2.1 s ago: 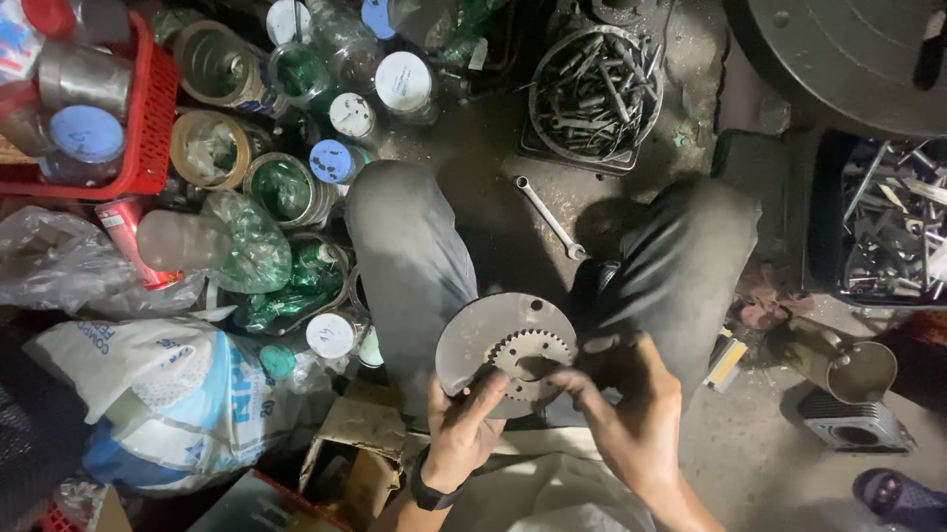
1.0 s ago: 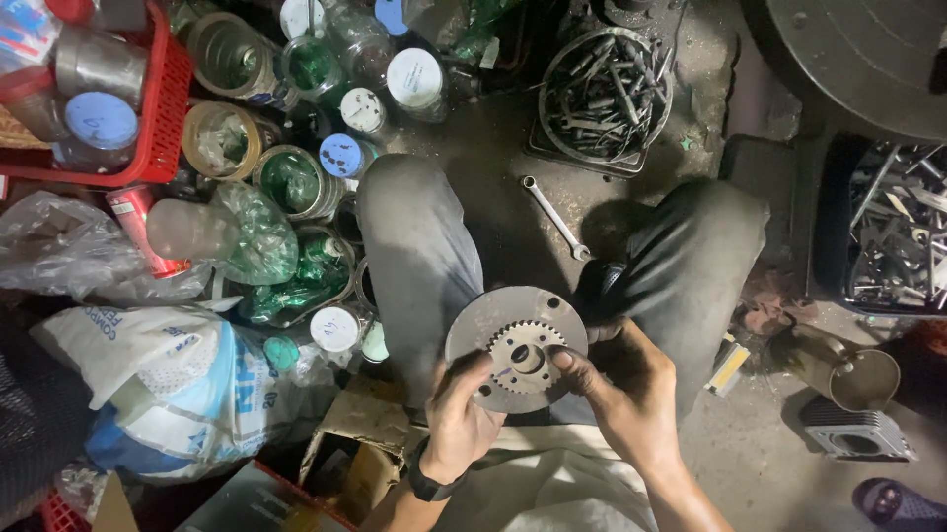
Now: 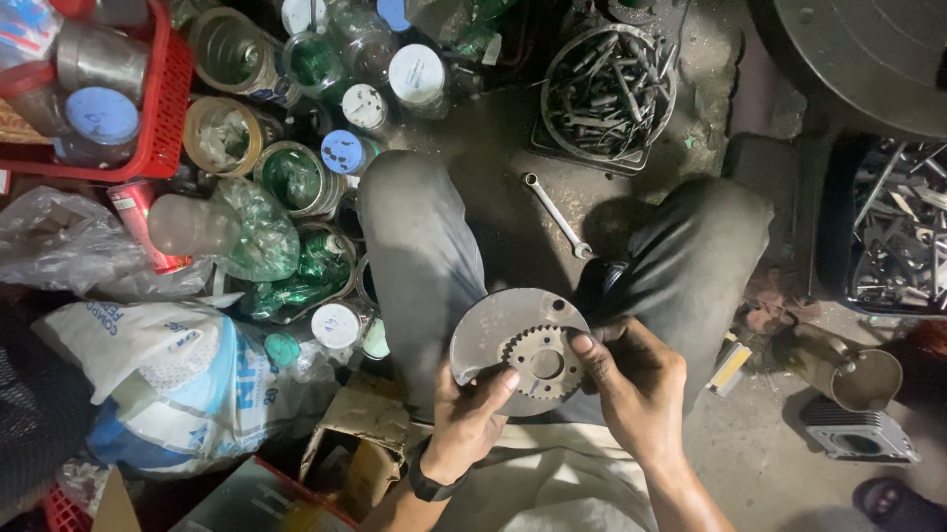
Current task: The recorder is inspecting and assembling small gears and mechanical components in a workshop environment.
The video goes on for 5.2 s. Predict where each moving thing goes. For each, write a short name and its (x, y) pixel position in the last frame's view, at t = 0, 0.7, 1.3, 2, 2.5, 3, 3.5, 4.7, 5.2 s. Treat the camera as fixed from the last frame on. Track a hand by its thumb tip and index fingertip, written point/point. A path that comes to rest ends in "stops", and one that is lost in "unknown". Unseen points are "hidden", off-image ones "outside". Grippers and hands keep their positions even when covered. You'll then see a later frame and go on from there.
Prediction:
round grey metal disc with holes: (519, 352) (519, 352) (520, 353) (521, 351) (519, 346) (523, 343) (531, 336) (581, 529) (562, 522)
left hand: (510, 385)/(493, 347) (510, 394)/(522, 376) (514, 387)/(492, 352) (521, 385)/(491, 342) (512, 375)/(485, 332) (518, 372)/(491, 331) (520, 359)/(495, 319) (486, 501)/(505, 519) (467, 476)/(476, 491)
right hand: (578, 341)/(582, 351) (578, 340)/(580, 352) (578, 341)/(582, 354) (582, 340)/(583, 350) (572, 347)/(579, 346) (578, 344)/(584, 343) (582, 348)/(587, 343) (688, 510)/(701, 468) (664, 499)/(686, 503)

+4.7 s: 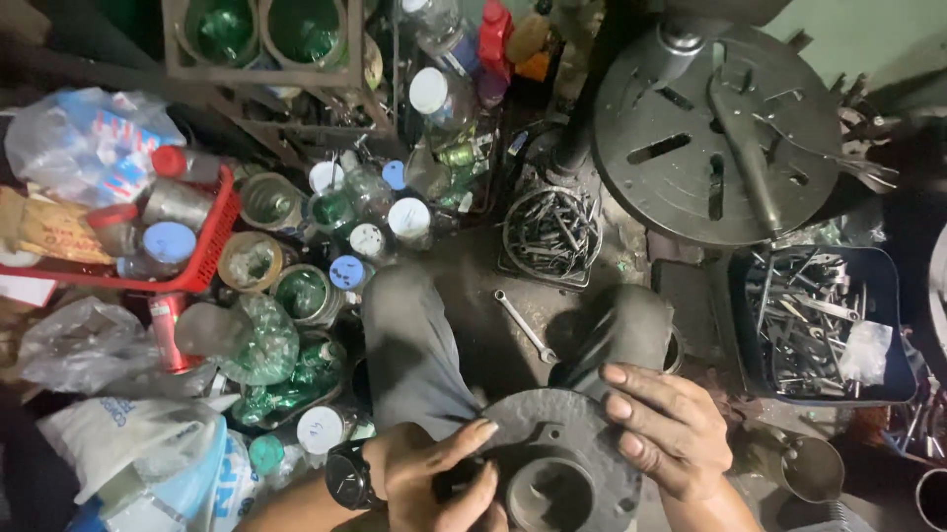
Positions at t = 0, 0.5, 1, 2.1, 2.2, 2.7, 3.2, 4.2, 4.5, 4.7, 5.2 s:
round grey metal disc with holes: (550, 473) (538, 475) (518, 377) (517, 381) (518, 384) (516, 383) (512, 381) (514, 383) (514, 381) (534, 408) (540, 455)
left hand: (482, 474)/(496, 482) (467, 465)/(475, 472) (501, 425)/(487, 382) (484, 398)/(476, 369) (488, 401)/(480, 372) (510, 397)/(495, 373) (506, 387)/(495, 371) (505, 394)/(490, 372) (506, 404)/(490, 380) (511, 423)/(506, 395) (512, 484)/(518, 487)
right hand: (615, 438)/(620, 409) (600, 435)/(611, 428) (576, 399)/(581, 383) (554, 385)/(557, 384) (555, 384)/(558, 383) (546, 383)/(554, 382) (553, 377)/(556, 382) (551, 386)/(555, 386) (554, 389)/(557, 376) (574, 383)/(573, 371) (584, 448)/(600, 439)

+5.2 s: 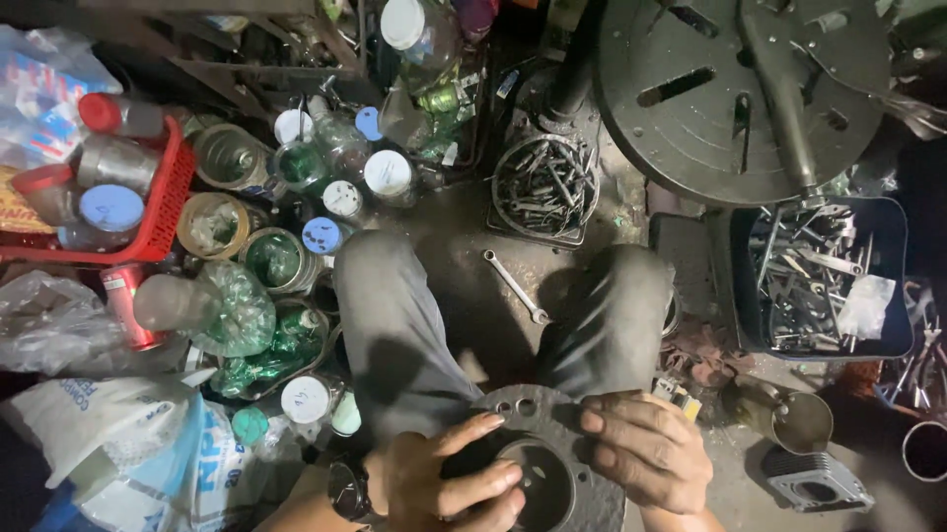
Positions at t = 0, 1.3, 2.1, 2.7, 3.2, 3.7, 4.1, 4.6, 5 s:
round grey metal disc with holes: (536, 465) (530, 458) (521, 446) (519, 445) (524, 457) (494, 372) (495, 373) (498, 381) (498, 388)
left hand: (504, 495)/(511, 503) (480, 504)/(484, 498) (507, 489)/(497, 498) (499, 484)/(502, 493) (503, 502)/(497, 506) (487, 387)/(468, 353) (480, 395)/(472, 359) (474, 398)/(478, 377) (470, 401)/(473, 379)
right hand: (586, 459)/(605, 448) (586, 445)/(601, 434) (586, 429)/(593, 411) (574, 428)/(591, 403) (582, 440)/(596, 430) (546, 366)/(549, 353) (524, 361)/(533, 356) (537, 368)/(537, 354) (554, 364)/(548, 358)

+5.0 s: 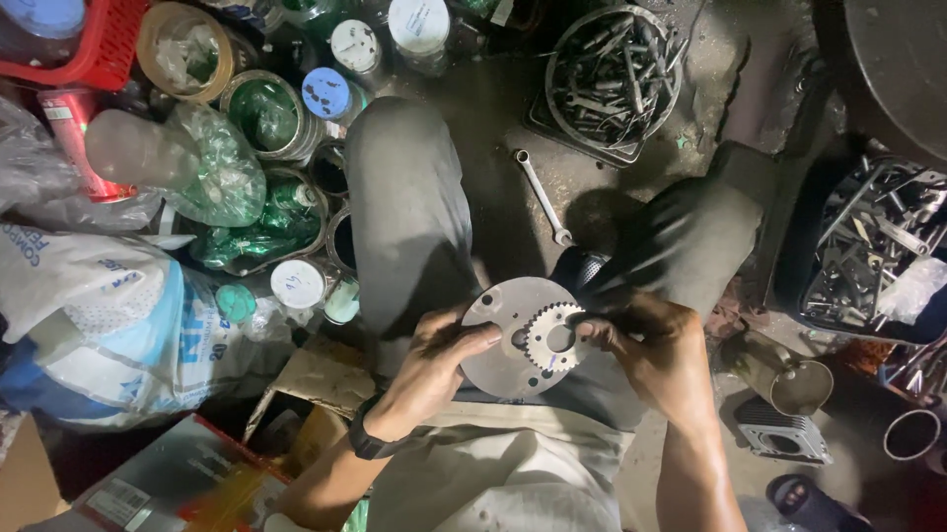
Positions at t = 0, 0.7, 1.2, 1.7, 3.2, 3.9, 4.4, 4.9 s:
round grey metal disc with holes: (522, 337) (532, 337) (529, 332) (538, 332) (544, 350) (539, 345) (540, 338) (534, 336)
small toothed metal sprocket: (558, 338) (561, 344) (539, 327) (552, 337) (560, 340) (547, 338) (552, 326) (557, 328)
left hand: (486, 344)/(492, 318) (497, 326)/(508, 321) (497, 336)/(499, 313) (494, 331)/(496, 314) (526, 340)/(527, 336) (519, 327)/(512, 343) (514, 326)/(519, 325) (521, 327)/(524, 322)
right hand: (597, 324)/(591, 317) (587, 319)/(573, 305) (592, 319)/(601, 291) (580, 322)/(574, 300) (574, 313)/(578, 297) (575, 326)/(572, 301) (590, 329)/(584, 296) (584, 345)/(589, 279)

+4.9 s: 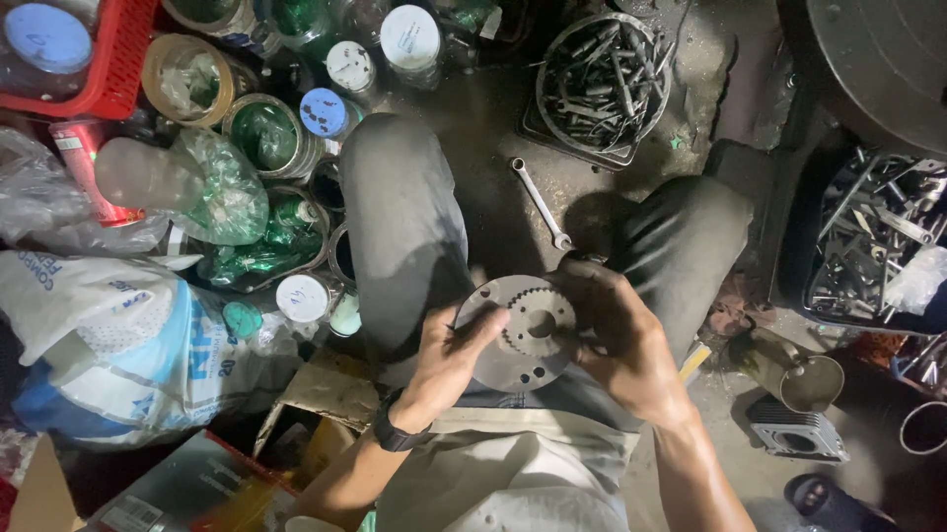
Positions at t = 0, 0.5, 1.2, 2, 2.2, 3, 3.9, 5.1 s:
small toothed metal sprocket: (539, 324) (535, 337) (532, 333) (524, 331) stops
right hand: (565, 339)/(566, 274) (561, 335)/(569, 262) (571, 326)/(568, 308) (561, 326)/(566, 309) (560, 327)/(567, 311) (558, 328)/(565, 310) (571, 315)/(568, 317) (569, 321)/(565, 310)

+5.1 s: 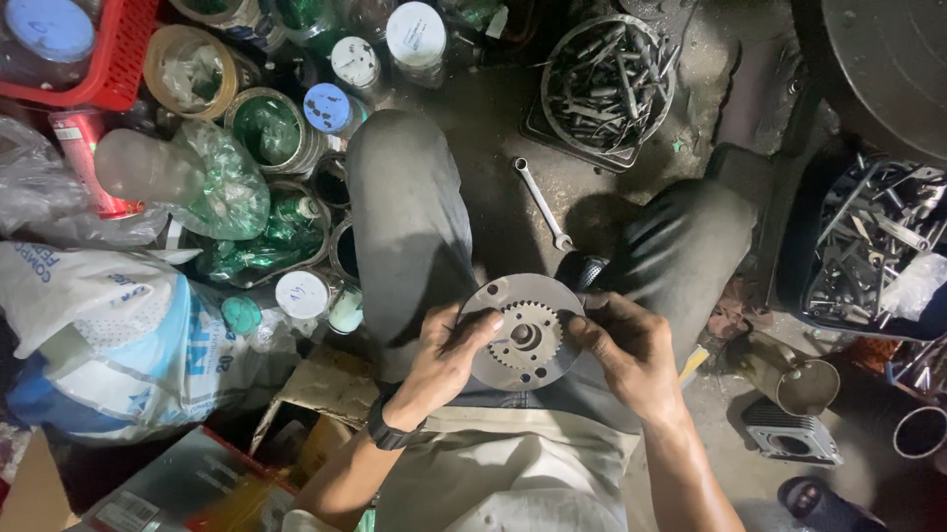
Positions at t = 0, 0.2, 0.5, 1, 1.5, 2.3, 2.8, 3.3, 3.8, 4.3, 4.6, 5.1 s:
small toothed metal sprocket: (525, 335) (526, 342) (537, 334) (531, 333) (531, 330) (529, 330) (539, 321) (544, 312) stops
left hand: (497, 322)/(501, 324) (494, 327)/(499, 324) (504, 338)/(507, 329) (508, 329)/(509, 322) (507, 322)/(511, 320) (503, 321)/(505, 323) (510, 330)/(509, 319) (514, 331)/(514, 317) (517, 336)/(515, 320) (518, 334)/(515, 320) (519, 331)/(515, 314) (521, 336)/(516, 309)
right hand: (574, 325)/(570, 314) (568, 334)/(569, 308) (573, 317)/(575, 307) (570, 330)/(573, 301) (572, 329)/(572, 303) (564, 332)/(568, 299) (575, 316)/(575, 288) (577, 317)/(573, 291) (577, 314)/(572, 294) stops

